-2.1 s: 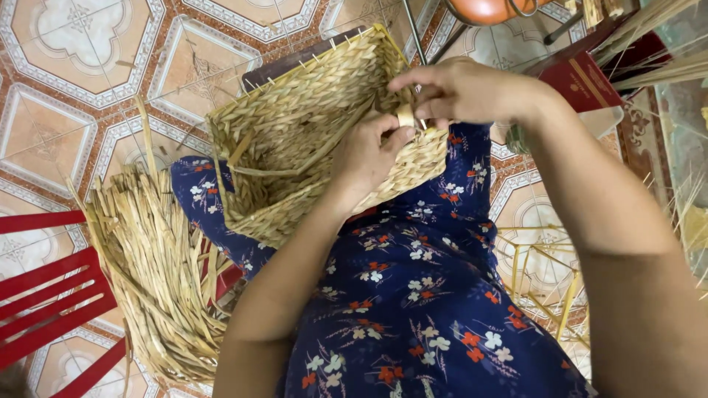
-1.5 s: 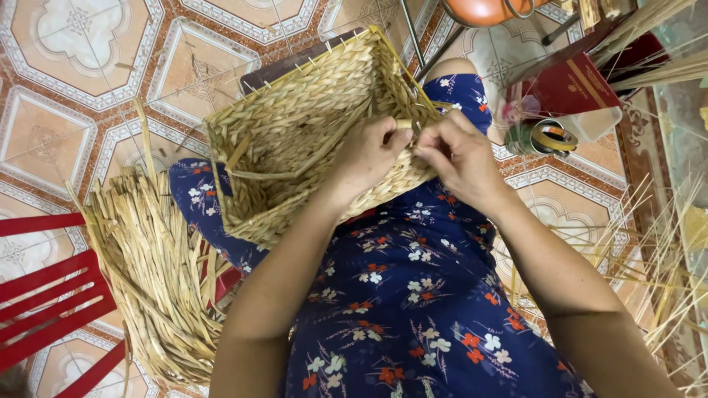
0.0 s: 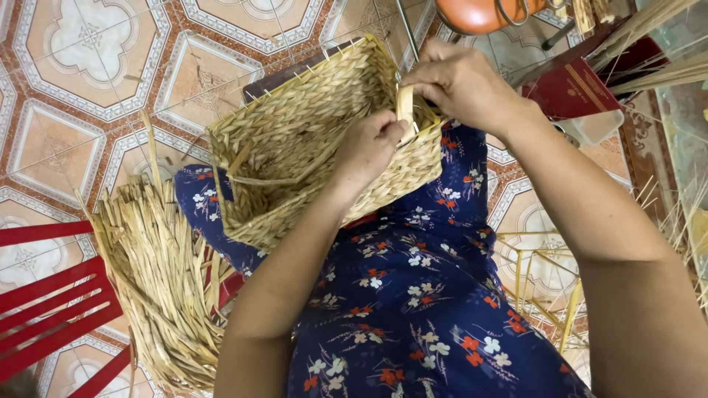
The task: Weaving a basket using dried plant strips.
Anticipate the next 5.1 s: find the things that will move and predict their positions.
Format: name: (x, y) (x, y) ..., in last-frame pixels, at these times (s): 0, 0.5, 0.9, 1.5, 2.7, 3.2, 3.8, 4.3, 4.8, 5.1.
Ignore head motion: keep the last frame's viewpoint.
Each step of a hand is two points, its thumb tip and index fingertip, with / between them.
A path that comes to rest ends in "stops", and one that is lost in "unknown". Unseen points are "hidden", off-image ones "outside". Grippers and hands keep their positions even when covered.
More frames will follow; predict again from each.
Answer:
short dried plant strip: (405, 105) (407, 125) (408, 133) (407, 128) (430, 158) (436, 147) (406, 117) (413, 126) (413, 127) (413, 133)
left hand: (403, 124)/(401, 130) (416, 149)/(399, 139) (414, 150)/(395, 139) (411, 141)/(400, 146) (408, 157)/(406, 144) (410, 158)/(412, 140) (416, 132)/(413, 130) (419, 140)/(416, 139) (428, 142)/(409, 136) (426, 145)/(407, 133)
right hand: (413, 95)/(402, 85) (412, 123)/(410, 115) (420, 134)/(420, 130) (425, 141)/(429, 138) (452, 168)/(446, 145) (444, 145)/(436, 139) (416, 116)/(396, 100) (424, 120)/(404, 115) (418, 121)/(411, 112) (422, 126)/(413, 116)

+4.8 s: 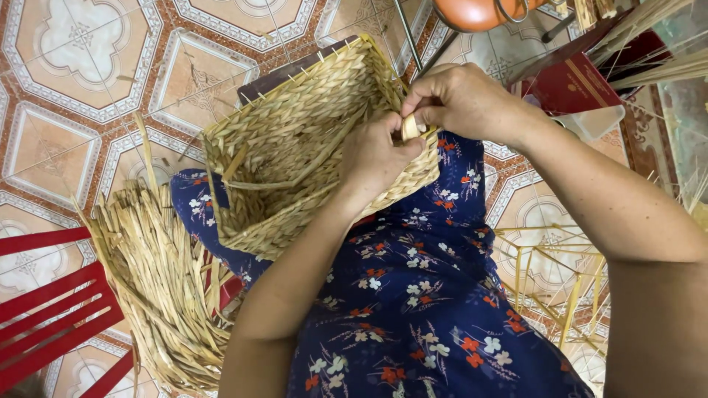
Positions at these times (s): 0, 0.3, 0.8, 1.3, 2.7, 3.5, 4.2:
short dried plant strip: (409, 127) (410, 134) (416, 134) (419, 135) (425, 138) (428, 106) (429, 107)
left hand: (425, 142)/(406, 136) (422, 146)/(403, 133) (414, 147)/(408, 140) (413, 137)/(408, 140) (415, 148)/(412, 137) (310, 208)/(296, 196) (356, 175)/(341, 164)
right hand: (414, 122)/(406, 113) (418, 126)/(409, 116) (425, 137)/(423, 127) (433, 153)/(431, 139) (432, 134)/(435, 128) (431, 96)/(432, 99) (435, 93)/(434, 94)

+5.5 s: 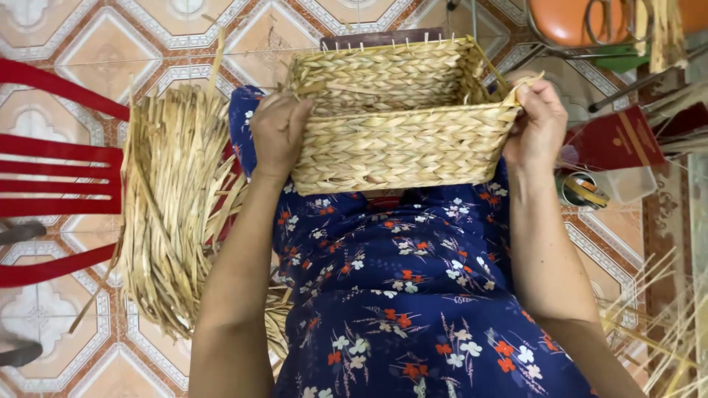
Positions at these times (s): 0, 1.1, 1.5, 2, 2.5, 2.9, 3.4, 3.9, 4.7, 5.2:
rectangular woven basket: (398, 115) (383, 113) stops
short dried plant strip: (514, 94) (499, 118) (493, 127) (491, 132) (493, 135) (494, 137) (503, 140) (499, 149) (501, 129) (502, 126)
left hand: (313, 103)/(303, 119) (498, 131)/(488, 128) (491, 140)/(480, 130) (485, 151)/(475, 135) (484, 147)/(475, 124) (492, 138)/(479, 132) (493, 129)/(483, 134) (492, 136)/(480, 134) (501, 136)/(494, 129) (503, 128)/(486, 130)
right hand: (524, 88)/(523, 91) (512, 112)/(509, 95) (501, 124)/(499, 112) (498, 126)/(499, 113) (492, 140)/(485, 135) (497, 147)/(489, 141) (509, 153)/(521, 147) (502, 154)/(510, 160) (505, 124)/(504, 123) (505, 144)/(508, 144)

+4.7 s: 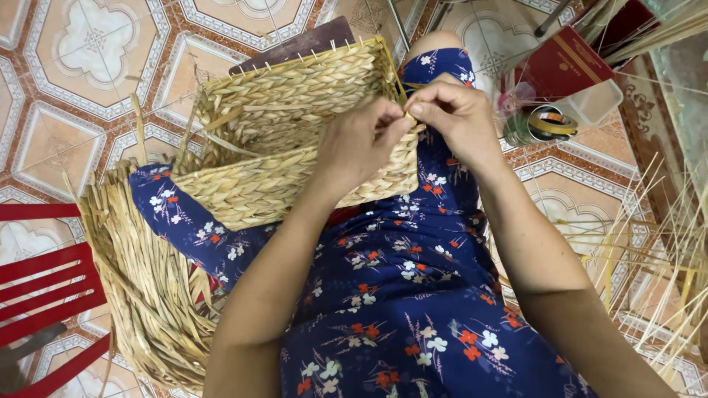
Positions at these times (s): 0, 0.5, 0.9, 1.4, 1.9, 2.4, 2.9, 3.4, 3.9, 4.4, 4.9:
rectangular woven basket: (301, 133) (299, 131) (295, 124) (294, 119) (292, 117) (296, 124) (292, 125) (291, 127) (276, 130) (288, 134) (288, 134)
short dried plant strip: (410, 117) (412, 113) (413, 107) (409, 100) (411, 96) (410, 102) (407, 105) (407, 105) (408, 98) hidden hidden
long dried plant strip: (232, 147) (232, 147) (232, 147) (232, 147) (232, 147) (232, 147) (232, 147) (232, 147) (232, 147) (240, 162) (256, 18)
metal scissors: hidden hidden outside outside (482, 134) (455, 153) (452, 148) (487, 143) outside outside outside
left hand: (409, 127)/(402, 121) (410, 117)/(398, 122) (411, 111)/(401, 116) (404, 109)/(398, 114) (405, 100)/(400, 106) (401, 103)/(397, 108) (398, 109)/(395, 118) (397, 110)/(396, 118) (401, 105)/(391, 110) (226, 107)/(224, 105) (242, 96)/(233, 99)
right hand: (415, 109)/(414, 108) (424, 128)/(427, 126) outside outside (473, 150)/(492, 105) (446, 178)/(463, 135) (445, 172)/(459, 132) (457, 165)/(475, 129) outside outside (410, 88)/(398, 78)

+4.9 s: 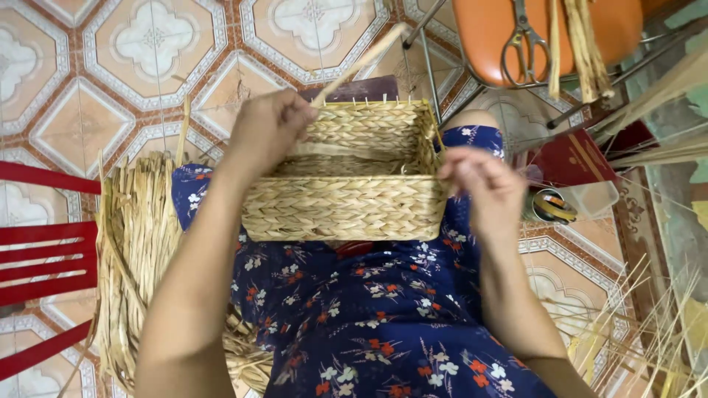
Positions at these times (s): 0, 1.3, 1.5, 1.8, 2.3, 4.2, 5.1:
long dried plant strip: (352, 71) hidden hidden (479, 167) (456, 179) (562, 124) (500, 73)
left hand: (313, 126)/(303, 126) (452, 202)/(461, 185) (442, 170)/(449, 155) (443, 173)/(440, 168) (433, 176)/(441, 173) (454, 186)/(446, 176) (449, 171)/(442, 170)

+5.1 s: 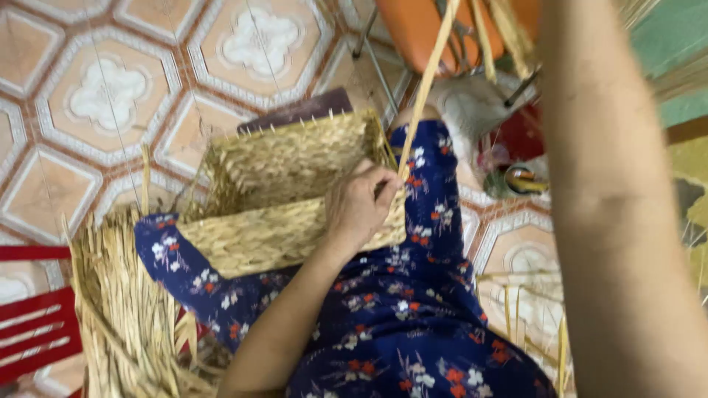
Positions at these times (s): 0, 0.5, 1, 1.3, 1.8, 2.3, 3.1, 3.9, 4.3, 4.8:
long dried plant strip: (429, 77) (431, 109) (401, 107) (397, 109) (396, 110) (384, 111) (352, 115) (523, 251) (457, 267) (517, 188)
left hand: (400, 182)/(394, 182) (399, 176)/(386, 182) (395, 175)/(385, 179) (397, 174)/(386, 177) (399, 192)/(385, 177) (404, 197)/(390, 177) (394, 176)/(380, 181) (396, 178)/(382, 187) (392, 178)/(377, 185) (395, 193)/(390, 186)

